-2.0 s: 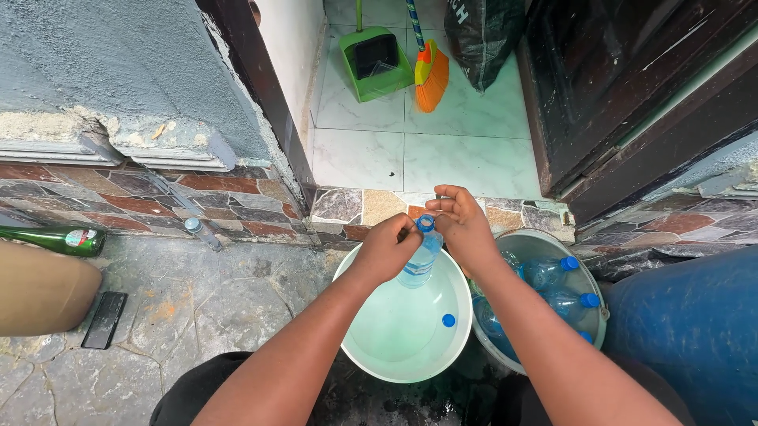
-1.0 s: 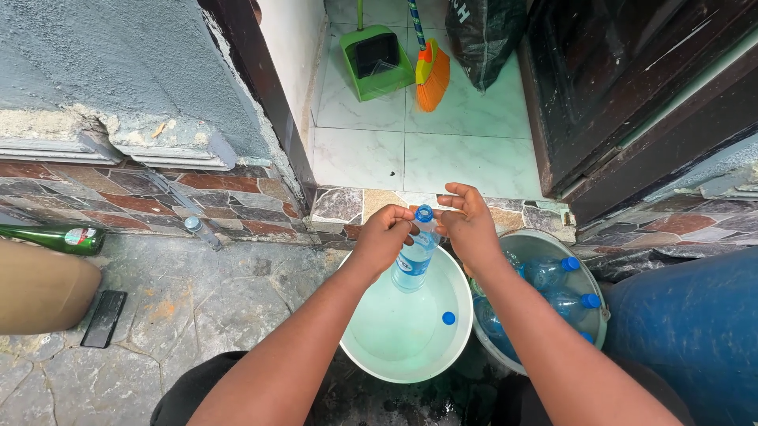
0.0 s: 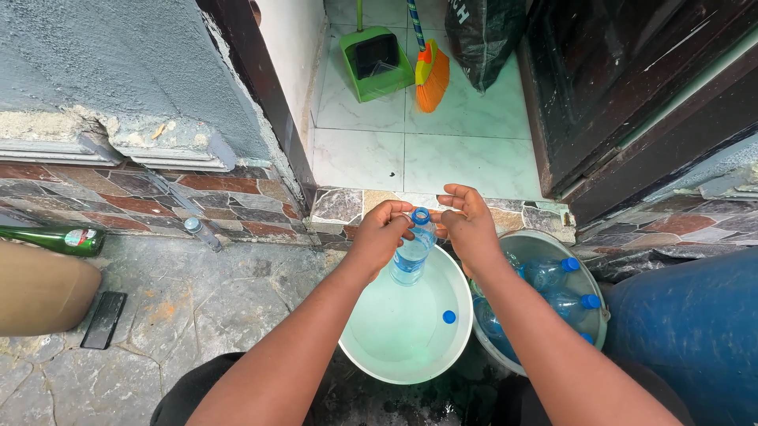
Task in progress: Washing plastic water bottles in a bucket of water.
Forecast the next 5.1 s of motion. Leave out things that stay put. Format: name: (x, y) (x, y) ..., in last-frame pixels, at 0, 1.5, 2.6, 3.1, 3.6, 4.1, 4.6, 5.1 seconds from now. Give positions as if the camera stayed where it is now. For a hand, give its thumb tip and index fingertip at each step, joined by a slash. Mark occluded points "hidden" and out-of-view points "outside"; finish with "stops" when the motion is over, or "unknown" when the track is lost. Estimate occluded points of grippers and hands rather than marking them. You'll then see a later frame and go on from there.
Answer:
clear plastic bottle with blue label: (412, 252) (407, 260) (407, 256) (412, 257) (423, 277) (421, 295) (408, 288) (400, 275)
blue bottle cap: (449, 316) (449, 316) (449, 316) (449, 316) (449, 316) (449, 316) (449, 316) (418, 351)
left hand: (407, 219)/(414, 210) (406, 242)/(408, 235) (413, 246)/(406, 234) (415, 244)/(408, 233) (414, 259)/(400, 236) (414, 271)/(406, 246) (408, 256)/(399, 242) (405, 257)/(398, 240)
right hand: (445, 218)/(446, 188) (420, 249)/(415, 225) (423, 236)/(419, 216) (419, 235)/(415, 212) (408, 249)/(406, 230) (408, 256)/(411, 243) (424, 292)/(424, 275) (411, 357)/(401, 353)

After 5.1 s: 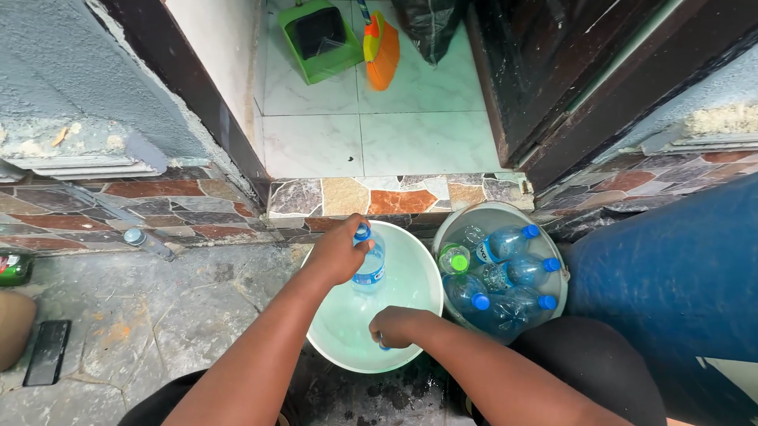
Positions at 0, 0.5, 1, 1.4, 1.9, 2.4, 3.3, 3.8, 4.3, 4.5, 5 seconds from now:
clear plastic bottle with blue label: (368, 263) (358, 268) (349, 276) (350, 286) (352, 296) (361, 294) (360, 286) (360, 287) (361, 288) (360, 284) (354, 278)
blue bottle cap: (383, 343) (356, 344) (342, 337) (356, 328) (395, 302) hidden (392, 285) (365, 194) (366, 192) (390, 235) (381, 278)
left hand: (371, 244)/(363, 227) (372, 251)/(369, 234) (370, 258)/(367, 240) (372, 261)/(368, 243) (378, 269)/(371, 250) (384, 271)/(380, 252) (379, 265)/(372, 242) (376, 264)/(368, 249) (377, 265)/(371, 251) (375, 262)/(372, 243) (371, 259)/(367, 239)
right hand: (389, 342)/(379, 338) (379, 360)/(356, 356) (364, 352)/(353, 348) (371, 343)/(360, 324) (401, 282)/(398, 261) (398, 264)/(389, 245) (409, 297)/(397, 292) (396, 238)/(382, 231) (390, 245)/(381, 232) (403, 258)/(394, 248) (405, 293)/(391, 286)

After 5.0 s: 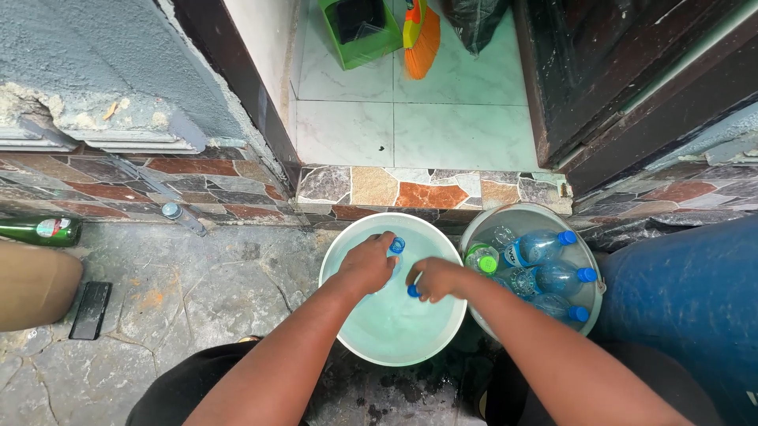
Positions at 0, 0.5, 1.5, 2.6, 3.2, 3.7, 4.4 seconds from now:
blue bottle cap: (413, 290) (406, 238) (425, 293) (402, 237) (418, 278) (418, 285) (407, 235)
right hand: (426, 295)/(411, 287) (414, 237)/(403, 232) (430, 289)/(425, 284) (408, 244)/(407, 227) (422, 275)/(419, 270) (426, 285)/(423, 279) (415, 234)/(414, 227)

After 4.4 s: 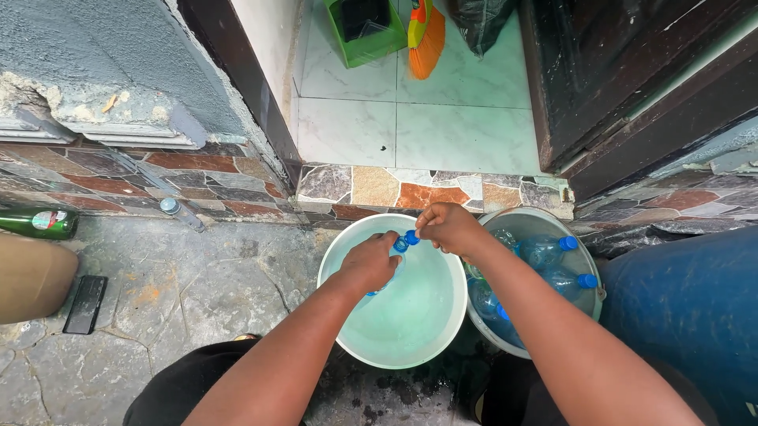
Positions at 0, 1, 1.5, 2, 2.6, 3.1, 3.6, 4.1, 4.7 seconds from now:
clear plastic bottle with blue label: (379, 282) (379, 289) (378, 297) (375, 295) (385, 301) stops
blue bottle cap: (412, 237) (413, 243) (429, 279) (419, 291) (425, 256) (414, 262) (428, 285) (414, 281) (416, 250)
left hand: (397, 259)/(394, 239) (402, 262)/(395, 244) (397, 272)/(392, 250) (392, 268)/(387, 243) (401, 280)/(397, 256) (403, 284)/(398, 260) (396, 277)/(392, 255) (392, 272)/(386, 248) (399, 277)/(397, 255)
right hand: (420, 236)/(419, 229) (414, 257)/(409, 240) (437, 280)/(426, 270) (425, 307)/(420, 288) (424, 273)/(425, 250) (421, 276)/(406, 256) (438, 282)/(429, 275) (421, 292)/(415, 278) (420, 265)/(415, 243)

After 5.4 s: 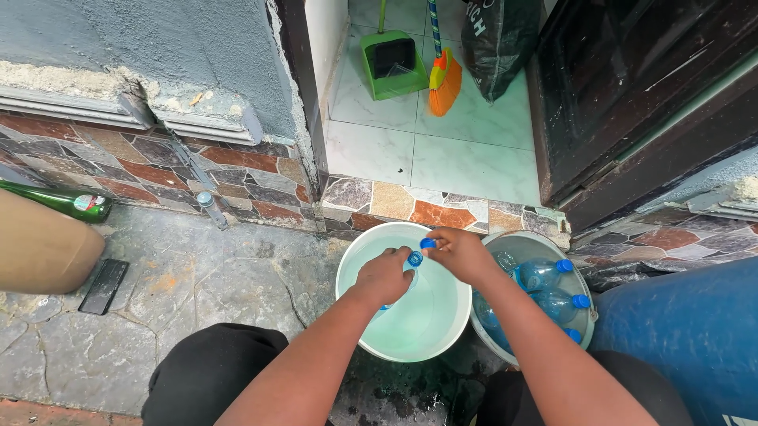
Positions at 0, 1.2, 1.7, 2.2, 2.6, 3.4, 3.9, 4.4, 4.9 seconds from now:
blue bottle cap: (428, 244) (431, 251) (422, 250) (436, 260) (429, 301) (436, 249) (430, 249) (440, 244) (445, 235)
left hand: (410, 274)/(408, 256) (411, 272)/(408, 253) (412, 272)/(409, 253) (411, 269)/(407, 250) (409, 268)/(405, 248) (417, 269)/(414, 252) (420, 270)/(414, 253) (420, 269)/(416, 251) (423, 259)/(424, 235)
right hand: (424, 256)/(426, 240) (430, 263)/(432, 249) (422, 264)/(421, 243) (433, 269)/(437, 255) (433, 308)/(432, 293) (436, 260)/(438, 242) (436, 261)/(426, 240) (433, 257)/(433, 241) (425, 242)/(437, 234)

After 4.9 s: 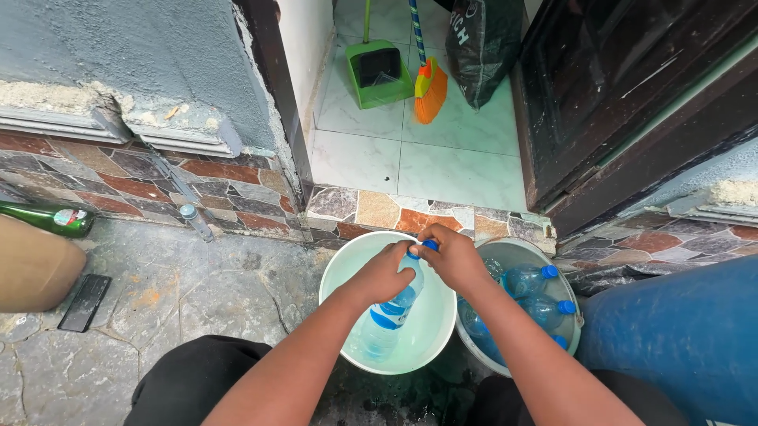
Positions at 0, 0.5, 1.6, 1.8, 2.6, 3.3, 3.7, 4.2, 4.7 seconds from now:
clear plastic bottle with blue label: (392, 308) (404, 274) (403, 285) (407, 275) (402, 280) (410, 295) (404, 268) (399, 272) (388, 298)
blue bottle cap: (430, 245) (432, 234) (422, 249) (413, 245) (419, 263) (413, 252) (411, 247) (415, 254) (407, 255)
left hand: (410, 269)/(411, 245) (413, 248)/(408, 232) (394, 241)/(382, 230) (397, 239)/(377, 227) (404, 270)/(418, 249) (400, 255)/(395, 238) (396, 250)/(395, 231) (400, 261)/(411, 232) (395, 256)/(402, 233)
right hand: (411, 252)/(422, 244) (416, 238)/(419, 232) (422, 263)/(422, 243) (410, 257)/(418, 242) (420, 277)/(420, 261) (413, 265)/(413, 243) (408, 261)/(410, 238) (413, 263)/(412, 250) (404, 265)/(406, 251)

